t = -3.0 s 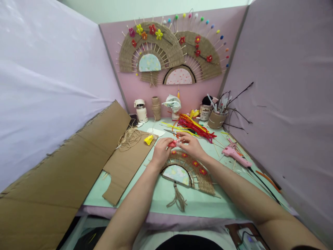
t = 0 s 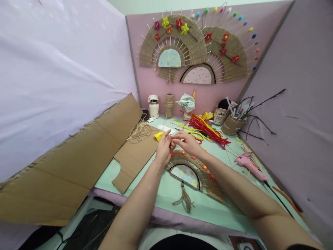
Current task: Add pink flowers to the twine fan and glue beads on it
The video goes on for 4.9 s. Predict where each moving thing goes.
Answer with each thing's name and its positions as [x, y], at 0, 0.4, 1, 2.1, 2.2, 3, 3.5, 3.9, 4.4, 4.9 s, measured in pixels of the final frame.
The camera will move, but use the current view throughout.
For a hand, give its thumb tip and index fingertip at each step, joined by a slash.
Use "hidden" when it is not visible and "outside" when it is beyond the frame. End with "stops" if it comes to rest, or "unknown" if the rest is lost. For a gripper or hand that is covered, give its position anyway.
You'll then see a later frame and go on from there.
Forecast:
left hand: [172, 134]/[171, 131] [154, 134]/[169, 132] [149, 134]/[164, 130] [150, 134]/[166, 130] [150, 134]/[166, 129] [150, 134]/[167, 129] [149, 134]/[166, 129] [149, 134]/[166, 129] [150, 133]/[168, 129] [174, 138]/[171, 136]
right hand: [174, 138]/[169, 138] [168, 146]/[165, 147] [166, 151]/[161, 143] [165, 157]/[160, 147] [165, 157]/[161, 147] [164, 161]/[160, 146] [164, 160]/[161, 147] [165, 158]/[161, 146] [169, 147]/[165, 146] [174, 140]/[171, 140]

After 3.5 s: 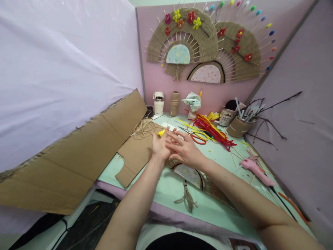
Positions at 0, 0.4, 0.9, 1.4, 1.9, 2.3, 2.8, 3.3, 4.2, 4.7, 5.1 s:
left hand: [154, 131]/[171, 127] [154, 130]/[171, 127] [155, 130]/[173, 127] [179, 136]/[175, 134] [171, 149]/[174, 141] [175, 145]/[174, 138] [181, 140]/[178, 135] [179, 139]/[179, 137] [177, 142]/[178, 136] [171, 127]/[181, 131] [175, 128]/[184, 128]
right hand: [168, 158]/[165, 144] [169, 156]/[166, 143] [173, 145]/[169, 144] [178, 138]/[176, 138] [189, 140]/[186, 139] [193, 141]/[190, 141] [185, 139]/[182, 138] [184, 137]/[180, 137] [186, 135]/[185, 136] [180, 139]/[179, 142] [182, 141]/[181, 141]

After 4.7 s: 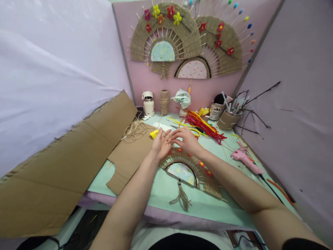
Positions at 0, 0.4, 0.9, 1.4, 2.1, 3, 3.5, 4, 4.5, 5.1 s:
left hand: [162, 127]/[171, 130] [165, 128]/[174, 127] [175, 134]/[174, 133] [175, 137]/[173, 138] [167, 131]/[165, 136] [169, 132]/[167, 134] [170, 134]/[169, 131] [170, 133]/[168, 129] [170, 131]/[169, 128] [146, 132]/[163, 127]
right hand: [171, 139]/[170, 141] [173, 140]/[172, 141] [175, 137]/[174, 139] [174, 138]/[173, 139] [176, 134]/[173, 135] [176, 134]/[173, 135] [175, 134]/[173, 135] [176, 133]/[173, 135] [171, 137]/[169, 139] [160, 157]/[157, 141]

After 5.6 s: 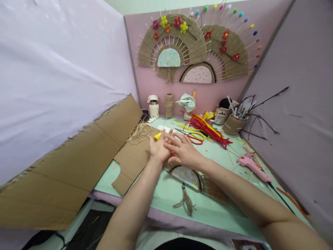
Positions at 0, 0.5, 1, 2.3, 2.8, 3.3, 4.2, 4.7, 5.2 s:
left hand: [150, 134]/[167, 129] [151, 133]/[168, 129] [151, 133]/[168, 128] [170, 151]/[169, 141] [168, 154]/[172, 143] stops
right hand: [166, 161]/[163, 144] [166, 160]/[163, 142] [166, 161]/[162, 145] [185, 145]/[182, 143] [187, 148]/[185, 147] unknown

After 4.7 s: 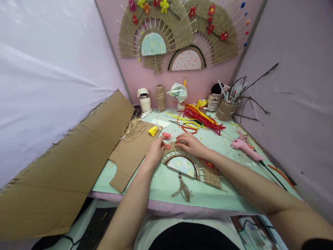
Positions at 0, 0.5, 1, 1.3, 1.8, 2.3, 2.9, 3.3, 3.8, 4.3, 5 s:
small plastic bag of pink clay: [167, 136] [167, 136] [167, 136] [167, 136] [167, 136] [168, 135] [175, 133] [177, 135] [177, 133] [178, 133] [172, 133]
left hand: [166, 146]/[167, 136] [164, 146]/[166, 136] [164, 148]/[166, 137] [165, 149]/[166, 138] [164, 148]/[164, 137] [165, 136]/[167, 129] [175, 135]/[177, 131] [176, 136]/[179, 134] [178, 135]/[178, 133] [178, 135]/[178, 134] [172, 134]/[172, 131]
right hand: [178, 144]/[176, 144] [178, 144]/[175, 145] [178, 145]/[175, 145] [178, 145]/[175, 145] [177, 145]/[175, 145] [180, 141]/[177, 140] [183, 133]/[179, 133] [180, 136]/[178, 135] [182, 134]/[180, 132] [182, 135]/[182, 135] [184, 130]/[184, 130]

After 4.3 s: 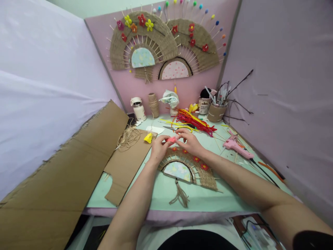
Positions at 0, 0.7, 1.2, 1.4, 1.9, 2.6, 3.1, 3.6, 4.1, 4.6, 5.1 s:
small plastic bag of pink clay: [172, 140] [165, 140] [165, 140] [165, 140] [165, 140] [165, 140] [165, 140] [168, 135] [173, 138] stops
left hand: [172, 141]/[172, 140] [166, 140]/[166, 137] [169, 138]/[171, 138] [162, 134]/[164, 138] [160, 133]/[158, 136] [161, 135]/[162, 129] [166, 132]/[164, 130] [171, 138]/[170, 134] [175, 139]/[175, 137] stops
right hand: [176, 140]/[176, 141] [177, 136]/[177, 135] [176, 139]/[173, 138] [178, 138]/[175, 137] [179, 138]/[177, 138] [182, 133]/[180, 133] [188, 126]/[187, 126] [180, 134]/[178, 133] [177, 137]/[175, 138] [177, 140]/[176, 141] [177, 140]/[177, 142]

